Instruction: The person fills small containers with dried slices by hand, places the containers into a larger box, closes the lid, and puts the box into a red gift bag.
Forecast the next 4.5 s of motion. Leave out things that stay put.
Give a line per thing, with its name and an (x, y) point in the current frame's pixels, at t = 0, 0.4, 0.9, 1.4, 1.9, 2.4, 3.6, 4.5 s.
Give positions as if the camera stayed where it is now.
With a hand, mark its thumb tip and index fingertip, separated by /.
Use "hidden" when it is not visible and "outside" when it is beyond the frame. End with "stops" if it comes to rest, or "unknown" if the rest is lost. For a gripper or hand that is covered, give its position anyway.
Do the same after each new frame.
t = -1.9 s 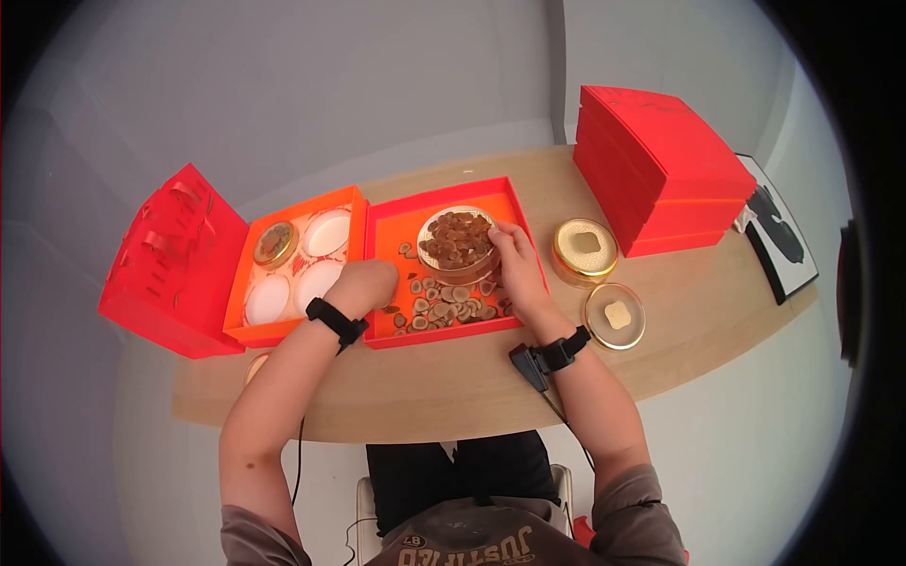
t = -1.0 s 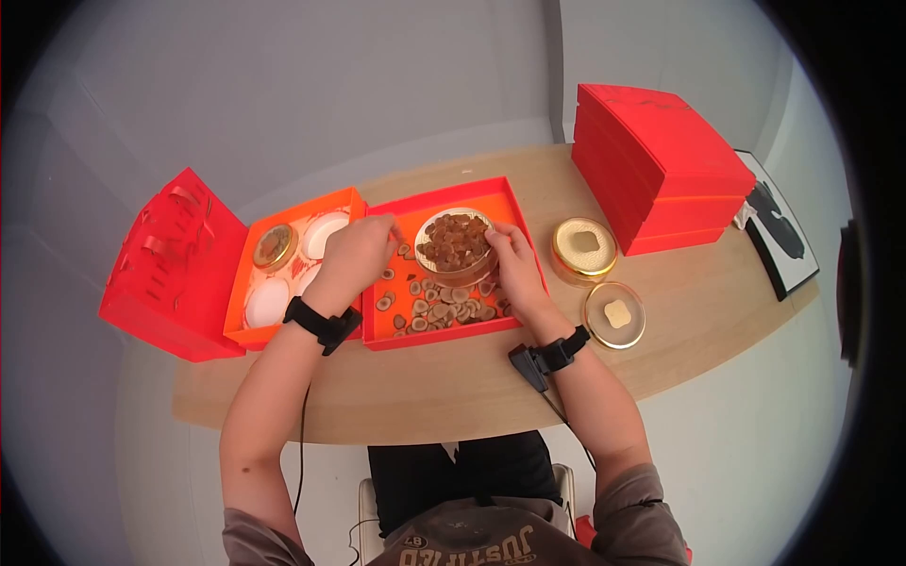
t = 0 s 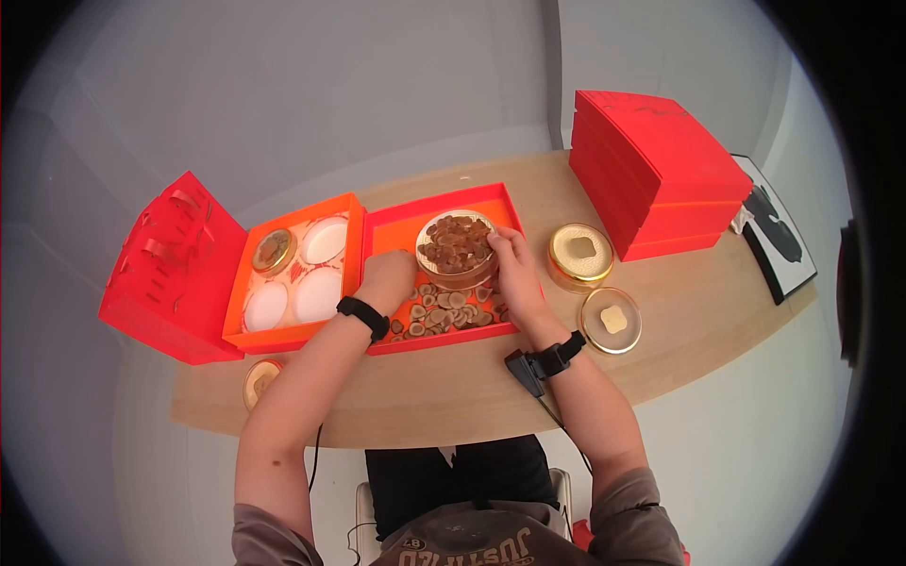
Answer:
thin brown dried slice: hidden hidden hidden hidden hidden (398, 291) (379, 270) (393, 282)
left hand: (410, 296)/(405, 280) (400, 256)/(396, 248) (408, 245)/(406, 239) (393, 330)/(383, 318) (395, 328)/(389, 315) (391, 297)/(397, 293) (373, 272)/(373, 268) (393, 293)/(394, 278)

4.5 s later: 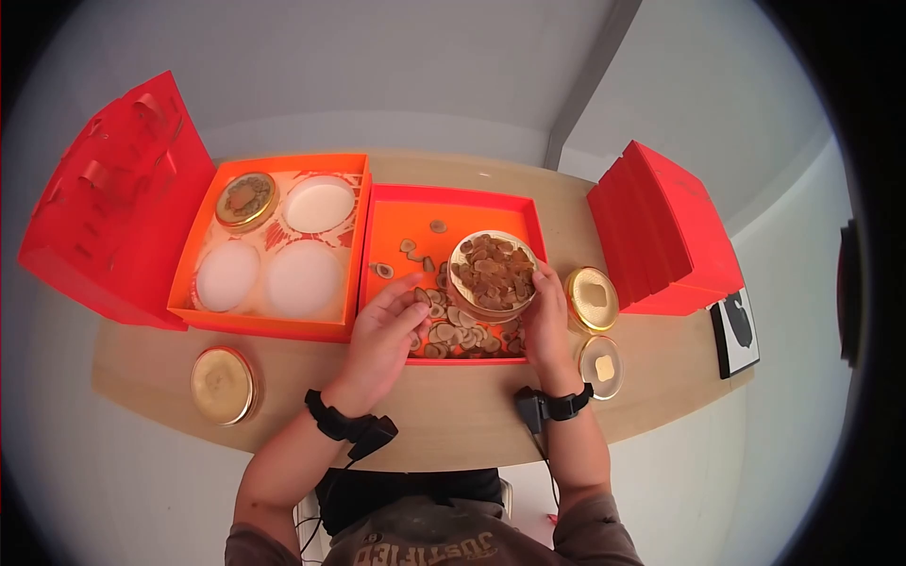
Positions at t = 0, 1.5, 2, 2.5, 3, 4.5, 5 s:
left hand: (419, 308)/(422, 289) (413, 302)/(416, 294) (414, 301)/(415, 293) (405, 294)/(410, 287) stops

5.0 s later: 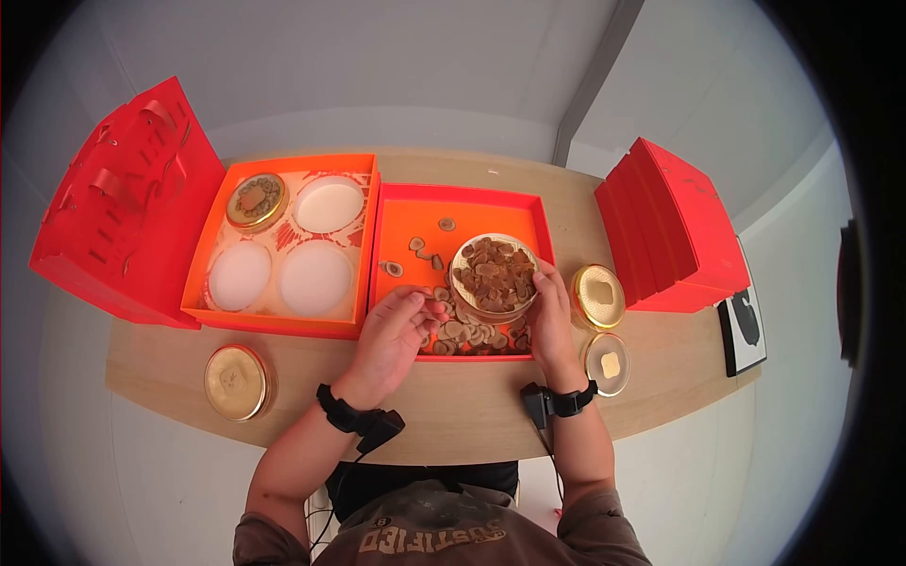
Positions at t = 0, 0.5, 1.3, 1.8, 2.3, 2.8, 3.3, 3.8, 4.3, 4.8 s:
left hand: (412, 296)/(427, 295) (412, 294)/(424, 294) (410, 295)/(422, 296) (412, 295)/(421, 297) (407, 292)/(416, 295) (410, 289)/(417, 292) (408, 296)/(412, 292) (407, 293)/(413, 293) (436, 290)/(435, 283) (421, 327)/(424, 303)

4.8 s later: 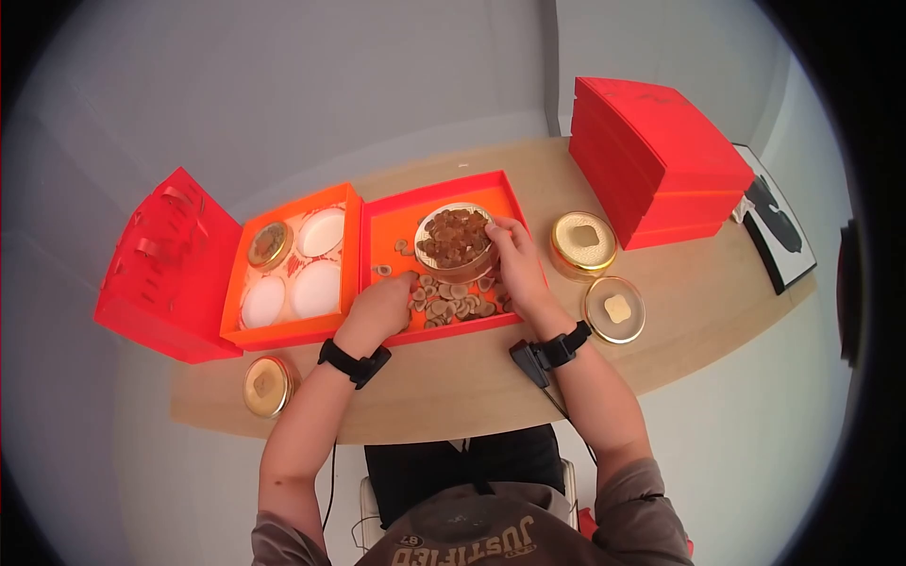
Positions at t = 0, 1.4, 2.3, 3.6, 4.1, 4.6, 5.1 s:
round clear container of dried slices: (456, 241) (454, 245) (396, 240) stops
left hand: (408, 310)/(409, 289) (395, 244)/(390, 234) (364, 257)/(380, 254) stops
right hand: (489, 226)/(486, 224) (486, 229)/(483, 227) (456, 288)/(452, 282) (459, 301)/(452, 290) (463, 296)/(456, 285) (469, 290)/(470, 275) (472, 288)/(473, 282)

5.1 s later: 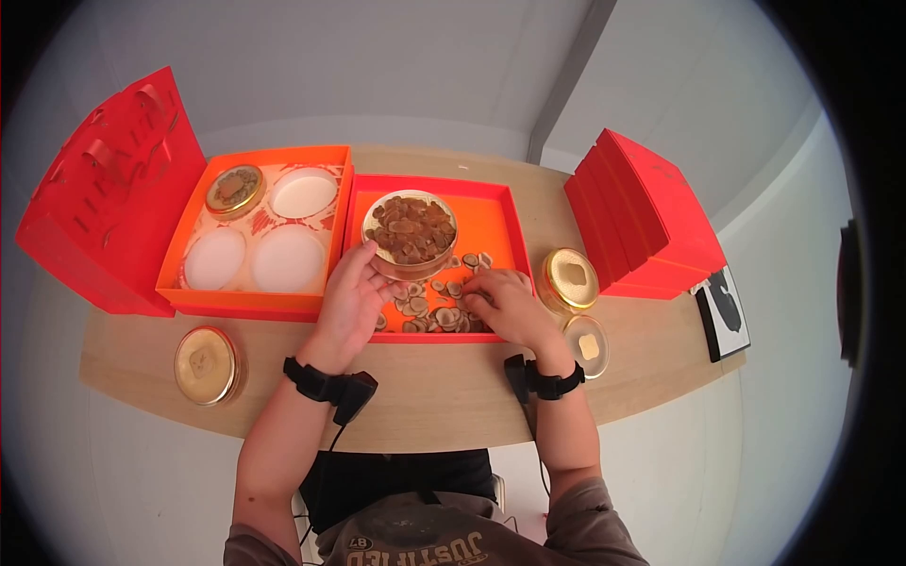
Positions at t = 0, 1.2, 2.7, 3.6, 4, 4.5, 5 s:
right hand: (470, 301)/(467, 293) (471, 303)/(466, 295) (481, 302)/(477, 295) (480, 295)/(477, 292) (455, 295)/(445, 292) (460, 297)/(450, 285) (443, 299)/(441, 288)

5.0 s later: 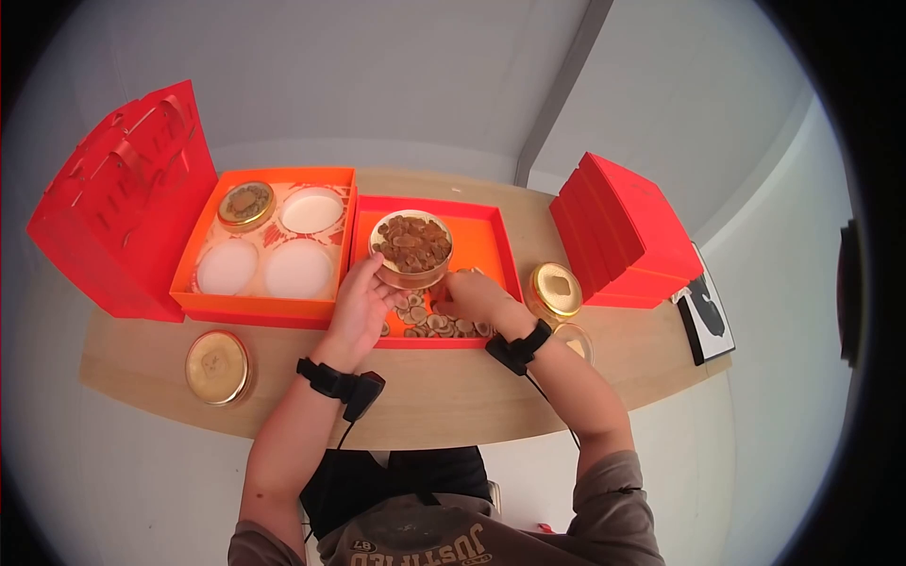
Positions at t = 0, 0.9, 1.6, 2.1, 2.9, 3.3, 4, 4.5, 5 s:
small brown dried slice: (435, 306) (456, 244) hidden hidden hidden hidden hidden hidden hidden
right hand: (440, 308)/(438, 299) (466, 253)/(461, 249) (475, 306)/(478, 297) (461, 308)/(461, 300) (474, 238)/(464, 231) (454, 314)/(448, 318) (460, 299)/(453, 301) (452, 310)/(441, 309) (439, 319)/(424, 320)

